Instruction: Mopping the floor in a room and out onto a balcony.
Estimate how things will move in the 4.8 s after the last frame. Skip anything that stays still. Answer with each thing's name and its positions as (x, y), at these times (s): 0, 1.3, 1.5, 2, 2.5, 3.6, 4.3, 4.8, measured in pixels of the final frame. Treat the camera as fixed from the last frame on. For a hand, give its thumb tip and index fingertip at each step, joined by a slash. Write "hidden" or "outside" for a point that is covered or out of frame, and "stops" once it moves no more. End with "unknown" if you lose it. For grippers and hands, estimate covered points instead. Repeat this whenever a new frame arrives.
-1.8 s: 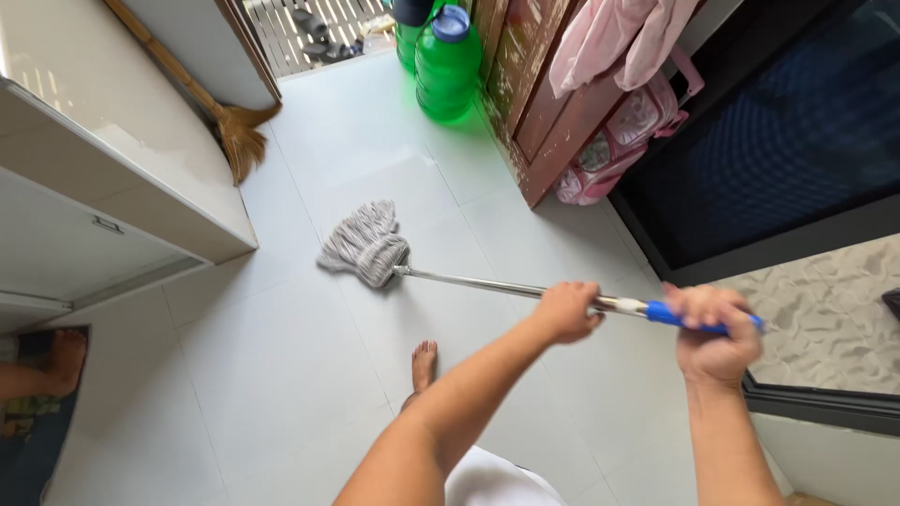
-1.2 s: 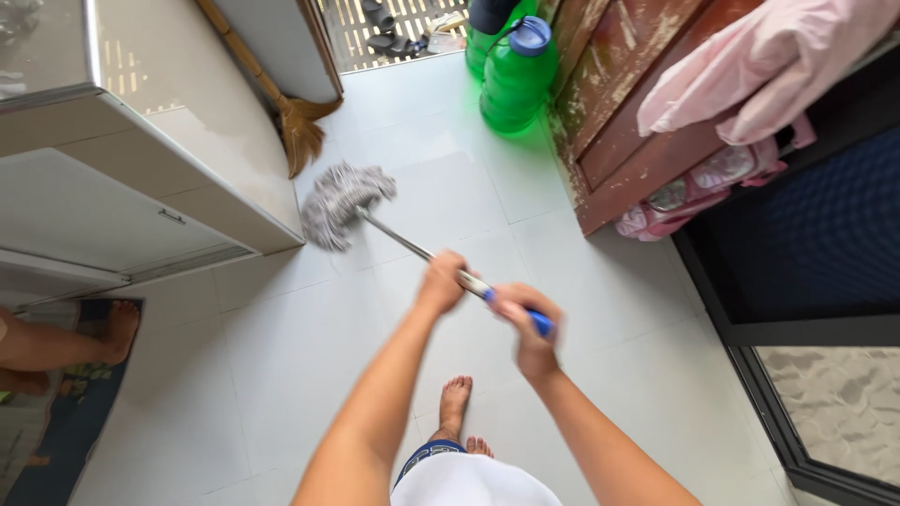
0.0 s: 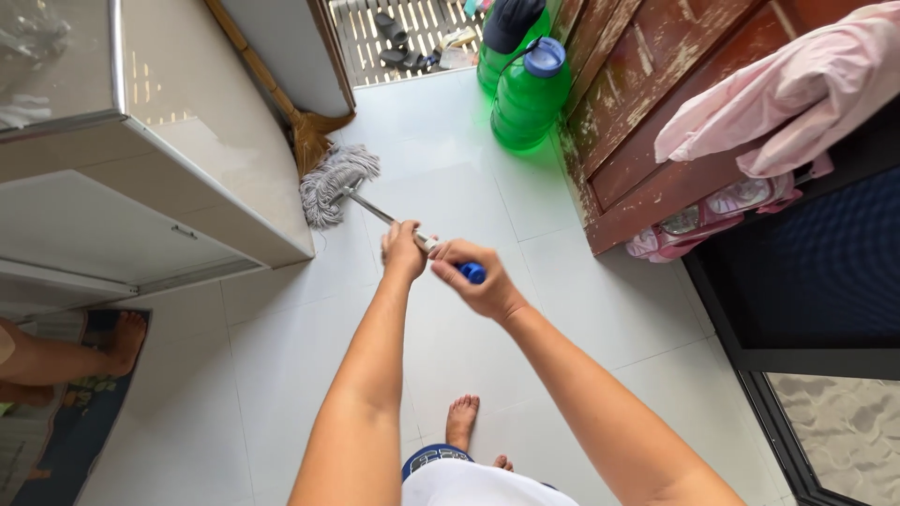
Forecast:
grey string mop with metal pole and blue grip: (373, 209) (437, 169) (471, 198) (590, 333) (583, 322) (506, 159) (640, 359) (619, 268)
left hand: (435, 238)/(423, 231) (467, 247)/(447, 218) (481, 284)/(461, 256) (671, 358)/(654, 348) (632, 341)/(616, 341) (495, 349)/(477, 327) (704, 401)/(706, 390) (598, 322)/(575, 291)
right hand: (439, 265)/(444, 270) (493, 211)/(495, 210) (565, 272)/(566, 269) (804, 406)/(786, 405) (717, 384)/(722, 418) (550, 242)/(557, 244) (808, 477)/(804, 489) (666, 300)/(659, 318)

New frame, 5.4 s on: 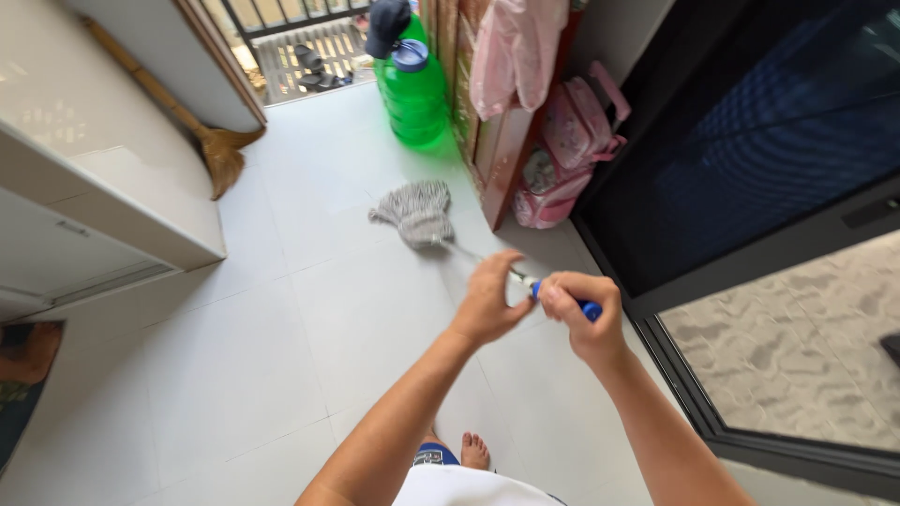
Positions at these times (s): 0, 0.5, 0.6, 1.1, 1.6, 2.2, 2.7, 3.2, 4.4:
grey string mop with metal pole and blue grip: (464, 252) (461, 218) (460, 197) (482, 236) (487, 263) (493, 224) (544, 293) (504, 298) (153, 452)
left hand: (528, 289)/(512, 250) (504, 270)/(493, 256) (480, 275)/(455, 246) (517, 290)/(489, 246) (531, 304)/(525, 277) (510, 323)/(492, 295) (634, 325)/(630, 313) (608, 311)/(605, 295) (282, 434)/(249, 422)
right hand: (550, 285)/(546, 304) (492, 278)/(499, 289) (480, 250)/(484, 260) (541, 252)/(537, 272) (556, 293)/(558, 308) (555, 301)/(547, 300) (823, 318)/(806, 336) (779, 273)/(765, 296) (298, 375)/(295, 377)

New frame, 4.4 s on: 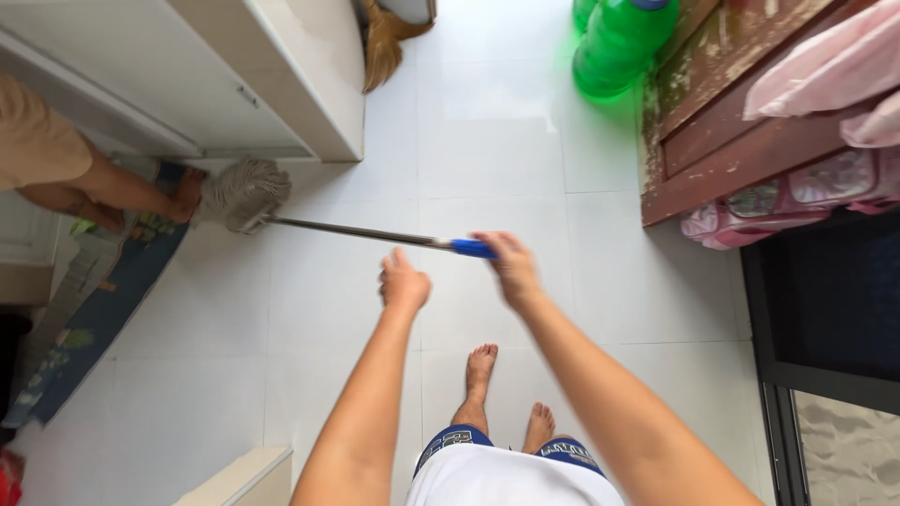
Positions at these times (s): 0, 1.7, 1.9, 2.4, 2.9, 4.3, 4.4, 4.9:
grey string mop with metal pole and blue grip: (337, 229) (574, 187) (473, 172) (283, 205) (397, 214) (763, 242) (746, 241) (483, 221)
left hand: (421, 274)/(394, 248) (711, 185)/(691, 182) (573, 164)/(556, 163) (363, 208)/(350, 196) (474, 225)/(460, 217) outside/(898, 285) (891, 285)/(885, 282) (568, 225)/(567, 229)

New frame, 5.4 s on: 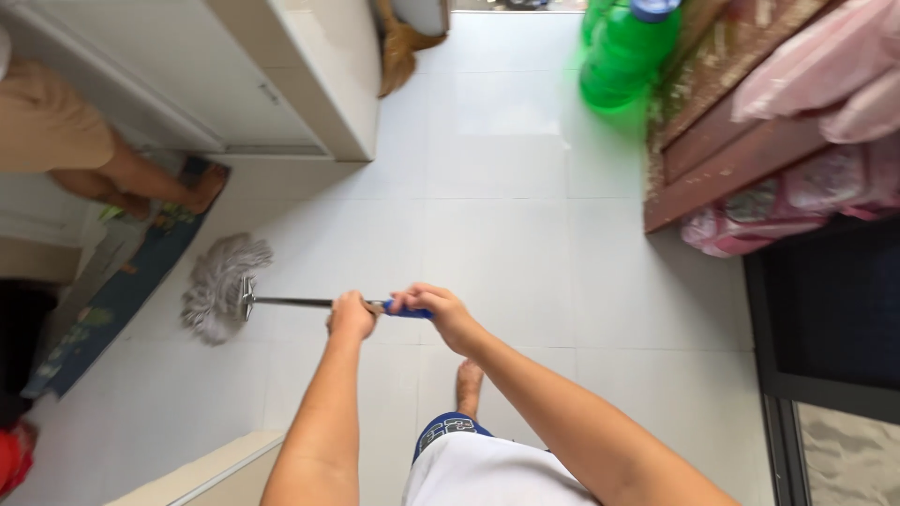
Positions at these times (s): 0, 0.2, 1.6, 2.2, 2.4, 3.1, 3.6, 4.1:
grey string mop with metal pole and blue grip: (295, 302) (369, 293) (635, 283) (235, 317) (223, 310) (581, 279) (878, 298) (760, 289)
left hand: (386, 305)/(369, 303) (477, 310)/(458, 304) (809, 316)/(796, 315) (347, 372)/(309, 366) (354, 386)/(323, 384) (746, 320)/(733, 307) outside outside
right hand: (415, 299)/(407, 307) (550, 291)/(539, 295) outside (312, 317)/(309, 308) (305, 320)/(306, 312) outside outside outside

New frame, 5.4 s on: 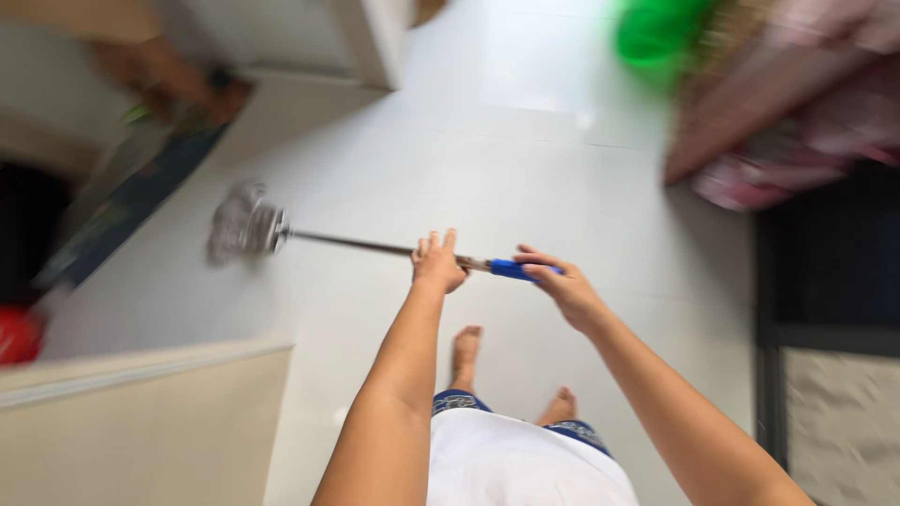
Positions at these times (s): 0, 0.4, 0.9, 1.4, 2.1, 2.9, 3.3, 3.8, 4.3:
grey string mop with metal pole and blue grip: (359, 243) (635, 279) (844, 297) (600, 305) (239, 284) (668, 312) (804, 346) (606, 305) (321, 241)
left hand: (469, 269)/(451, 226) (794, 345)/(799, 315) outside (772, 343)/(759, 341) (331, 308)/(300, 288) (795, 361)/(770, 358) (882, 413)/(880, 411) (725, 344)/(715, 346) (387, 244)/(378, 234)
right hand: (529, 269)/(518, 259) outside outside outside (324, 311)/(322, 301) outside outside outside (426, 220)/(421, 227)

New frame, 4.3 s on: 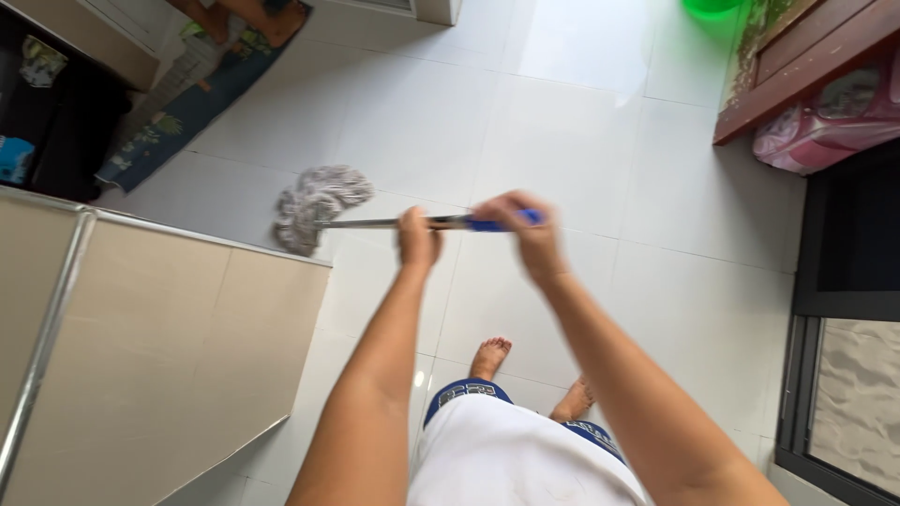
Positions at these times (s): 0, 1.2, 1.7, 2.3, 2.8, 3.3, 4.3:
grey string mop with metal pole and blue grip: (377, 224) outside (773, 410) (464, 371) (507, 363) (875, 460) (637, 418)
left hand: (435, 225)/(426, 214) outside outside (563, 375)/(549, 376) (609, 395)/(597, 390) outside (801, 476)/(771, 465)
right hand: (503, 203)/(494, 211) outside outside (687, 407)/(674, 420) (770, 449)/(753, 456) outside outside

